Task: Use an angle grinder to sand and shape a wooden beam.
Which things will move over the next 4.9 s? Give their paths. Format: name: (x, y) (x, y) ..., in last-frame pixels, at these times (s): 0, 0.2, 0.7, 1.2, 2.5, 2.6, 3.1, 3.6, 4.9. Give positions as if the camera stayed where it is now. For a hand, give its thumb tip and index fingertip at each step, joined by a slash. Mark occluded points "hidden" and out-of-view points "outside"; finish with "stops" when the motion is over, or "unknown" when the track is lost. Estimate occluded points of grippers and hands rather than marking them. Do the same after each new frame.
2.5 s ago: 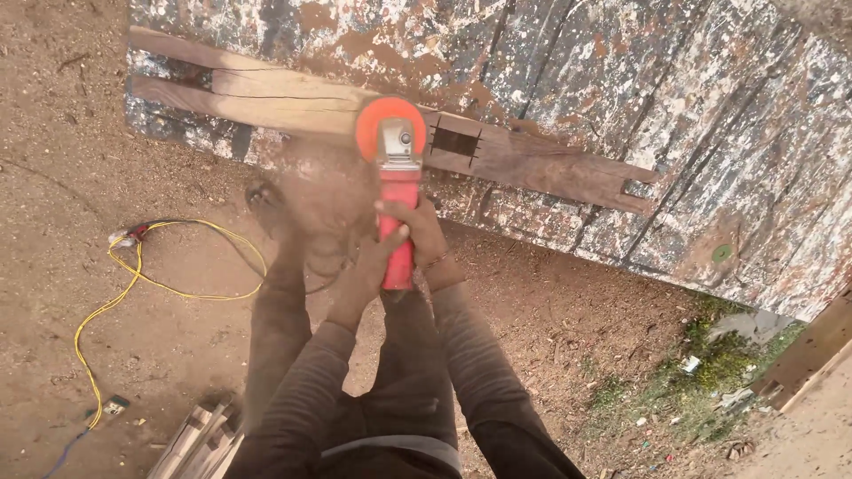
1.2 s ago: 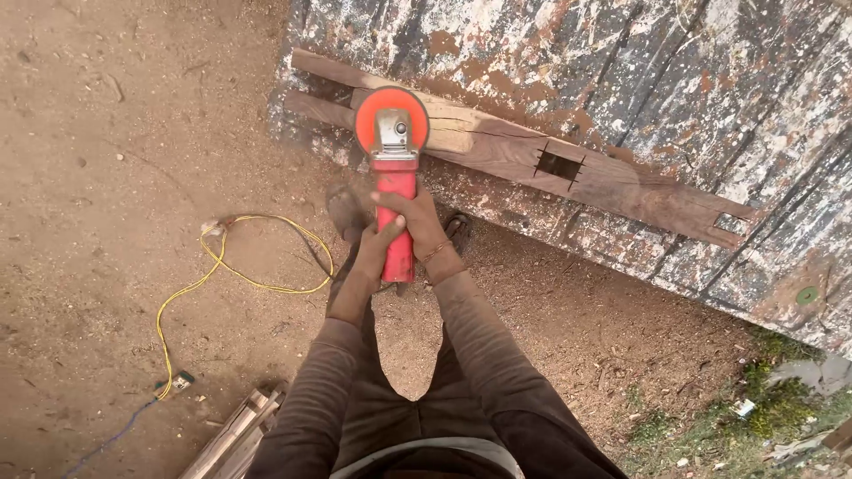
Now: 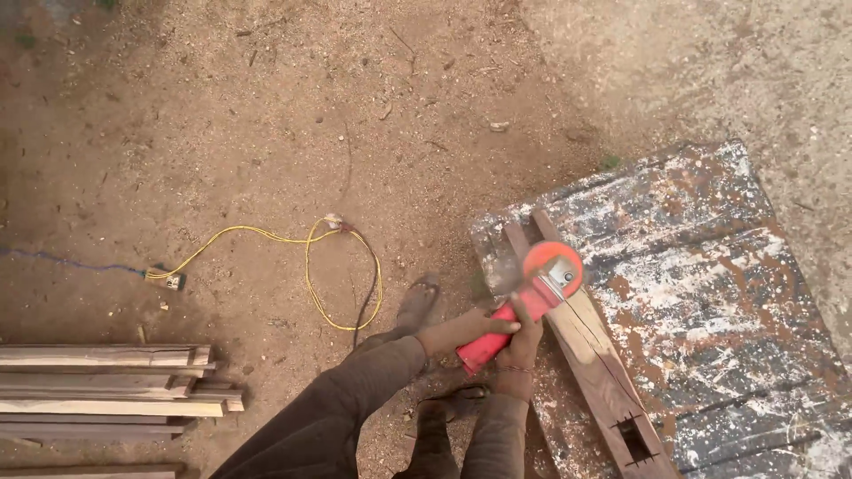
red angle grinder with orange disc: (528, 302) (509, 303) (615, 448) (551, 315) (547, 359) (565, 385) (519, 257) (577, 396) (557, 348)
left hand: (516, 331)/(515, 331) (496, 329)/(491, 337) (572, 456)/(546, 440) (520, 337)/(512, 338) (526, 381)/(518, 385) (541, 411)/(519, 402) (506, 278)/(508, 290) (552, 414)/(537, 410) (530, 367)/(519, 366)
right hand: (521, 301)/(521, 293) (497, 299)/(503, 290) (609, 438)/(613, 431) (547, 317)/(556, 310) (534, 354)/(534, 349) (554, 376)/(549, 371) (508, 253)/(516, 243) (570, 391)/(572, 383) (556, 338)/(558, 331)

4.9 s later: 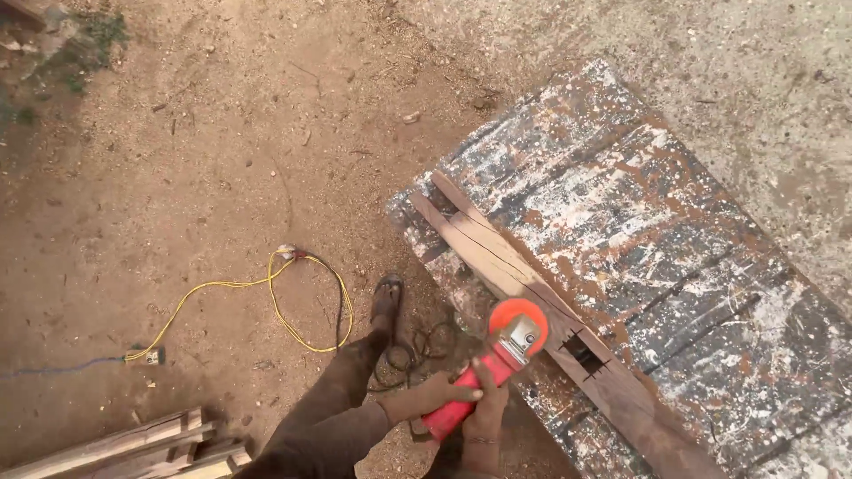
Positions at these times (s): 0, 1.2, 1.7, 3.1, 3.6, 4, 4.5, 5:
red angle grinder with orange disc: (494, 365) (413, 253) (600, 423) (576, 395) outside (610, 448) (626, 463) (636, 468)
left hand: (476, 394)/(475, 393) (403, 285)/(410, 281) (572, 449)/(557, 439) (537, 411)/(528, 399) outside (574, 470)/(566, 450) outside/(575, 467) outside/(577, 468)
right hand: (479, 358)/(484, 349) (399, 257)/(414, 241) (593, 424)/(591, 412) (584, 433)/(584, 407) outside (625, 471)/(639, 460) (633, 473)/(629, 463) outside/(640, 466)

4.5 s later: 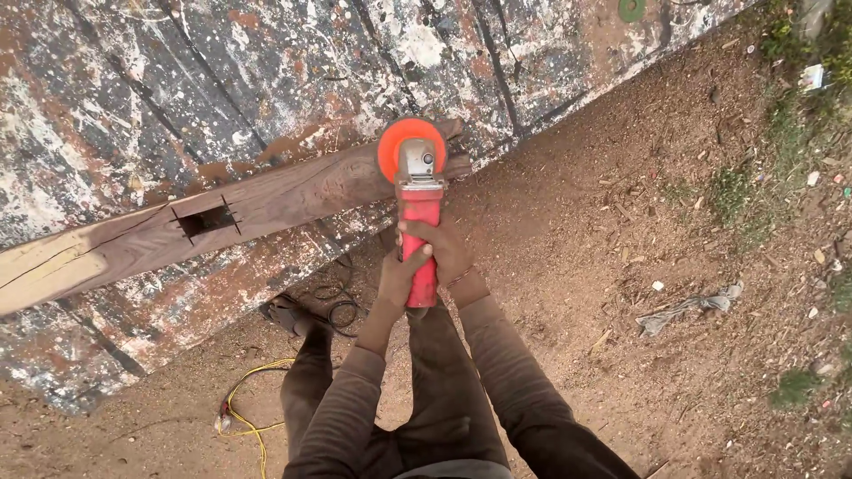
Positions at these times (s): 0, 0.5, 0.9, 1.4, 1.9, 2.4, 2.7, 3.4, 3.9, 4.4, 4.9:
red angle grinder with orange disc: (421, 208) (425, 202) (321, 239) (397, 216) (363, 229) (438, 220) (387, 240) (343, 258) (439, 255) (449, 263) (458, 262)
left hand: (431, 250)/(429, 245) (432, 246)/(431, 243) (345, 272)/(349, 262) (404, 258)/(409, 254) (380, 268)/(382, 269) (441, 261)/(438, 256) (395, 282)/(396, 276) (355, 294)/(360, 287) (436, 296)/(435, 297) (440, 299)/(438, 294) (453, 302)/(451, 296)
right hand: (409, 222)/(408, 215) (411, 217)/(407, 210) (309, 263)/(312, 239) (380, 234)/(380, 222) (350, 251)/(351, 236) (422, 235)/(422, 221) (370, 260)/(372, 240) (325, 282)/(331, 260) (424, 270)/(424, 257) (434, 277)/(433, 266) (445, 280)/(447, 267)

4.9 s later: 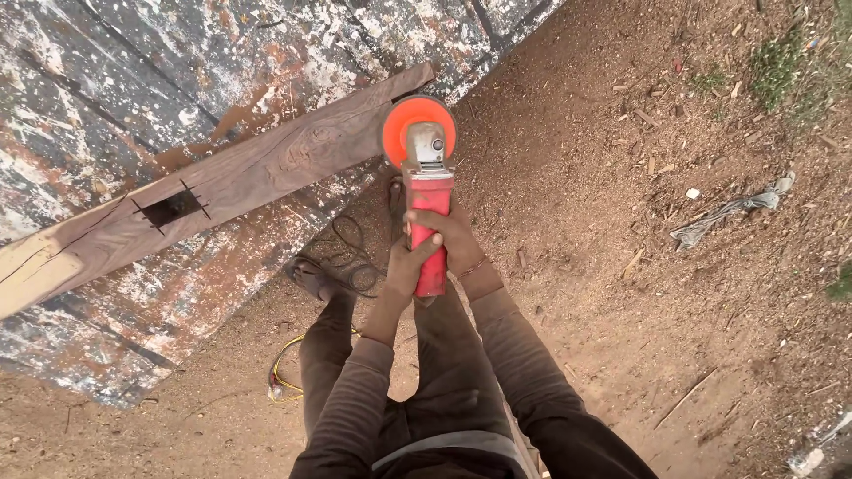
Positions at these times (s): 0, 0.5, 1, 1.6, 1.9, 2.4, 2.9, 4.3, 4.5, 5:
red angle grinder with orange disc: (429, 194) (285, 231) (410, 212) (248, 240) (333, 202) (325, 218) (374, 204) (298, 217) (381, 181) (136, 242)
left hand: (434, 239)/(433, 233) (311, 270)/(323, 258) (420, 254)/(423, 249) (277, 272)/(289, 259) (353, 240)/(362, 231) (349, 254)/(355, 245) (388, 248)/(387, 233) (329, 252)/(342, 244) (391, 224)/(395, 223) (178, 277)/(205, 268)
right hand: (413, 216)/(415, 202) (268, 262)/(274, 229) (389, 233)/(389, 218) (230, 273)/(232, 245) (318, 226)/(319, 205) (319, 246)/(319, 218) (355, 233)/(356, 205) (281, 246)/(283, 214) (360, 201)/(359, 180) (95, 281)/(102, 261)

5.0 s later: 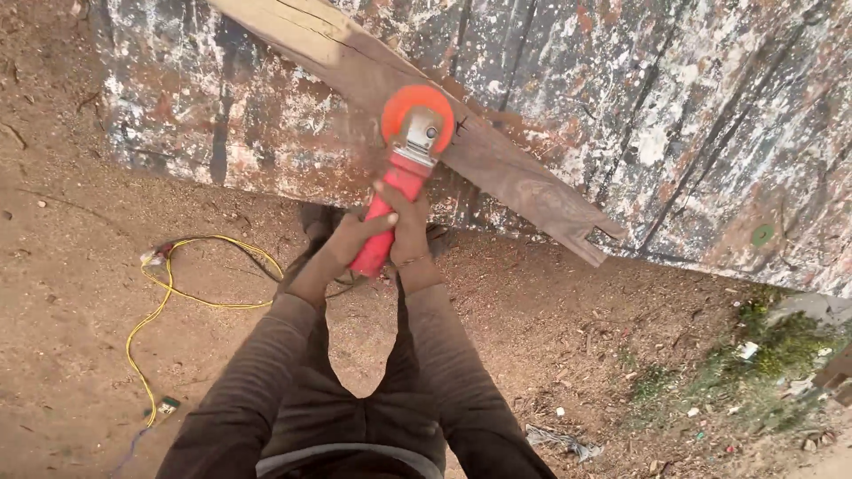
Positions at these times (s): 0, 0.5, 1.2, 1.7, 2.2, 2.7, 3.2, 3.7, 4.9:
red angle grinder with orange disc: (403, 178) (424, 209) (383, 155) (450, 215) (454, 195) (343, 115) (503, 213) (327, 111) (663, 430)
wooden beam with notched ends and square hole: (389, 90) (389, 90) (389, 90) (389, 90) (389, 90) (389, 90) (389, 90) (389, 90) (413, 189)
left hand: (390, 219)/(392, 223) (416, 250)/(415, 257) (378, 203)/(377, 212) (438, 254)/(437, 256) (438, 232)/(433, 235) (349, 163)/(361, 170) (481, 248)/(470, 243) (332, 155)/(350, 158) (420, 221)/(418, 192)
right hand: (382, 186)/(383, 173) (402, 217)/(405, 206) (363, 166)/(368, 156) (427, 219)/(428, 210) (435, 197)/(439, 186) (323, 132)/(332, 119) (486, 210)/(475, 213) (309, 126)/(320, 109) (656, 425)/(635, 415)

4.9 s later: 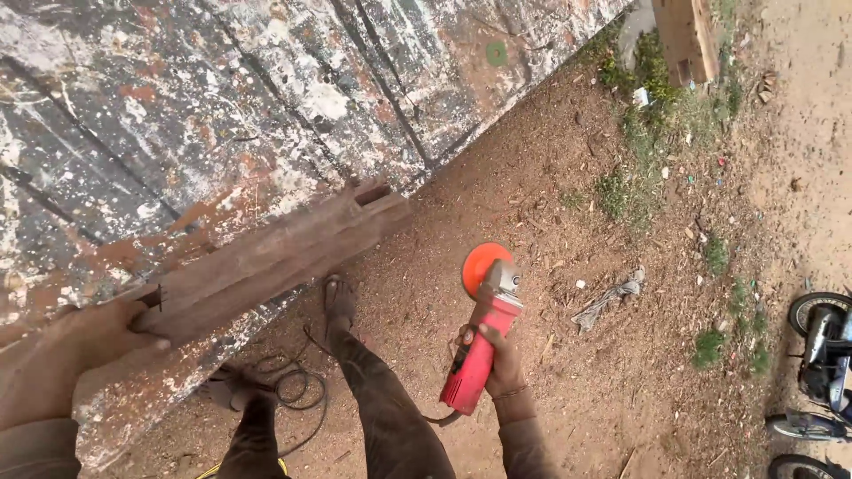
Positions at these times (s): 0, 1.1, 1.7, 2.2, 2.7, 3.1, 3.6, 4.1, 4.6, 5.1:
red angle grinder with orange disc: (494, 323) (266, 301) (52, 362) outside outside outside outside outside outside outside
wooden beam with notched ends and square hole: (133, 322) outside stops
left hand: (156, 347)/(141, 319) (290, 368)/(290, 346) (108, 390)/(153, 362) outside outside outside outside/(37, 406) outside/(25, 414) outside/(13, 417) outside/(10, 421)
right hand: (484, 326)/(470, 330) (248, 329)/(255, 315) (16, 412)/(33, 396) outside outside outside outside outside outside outside

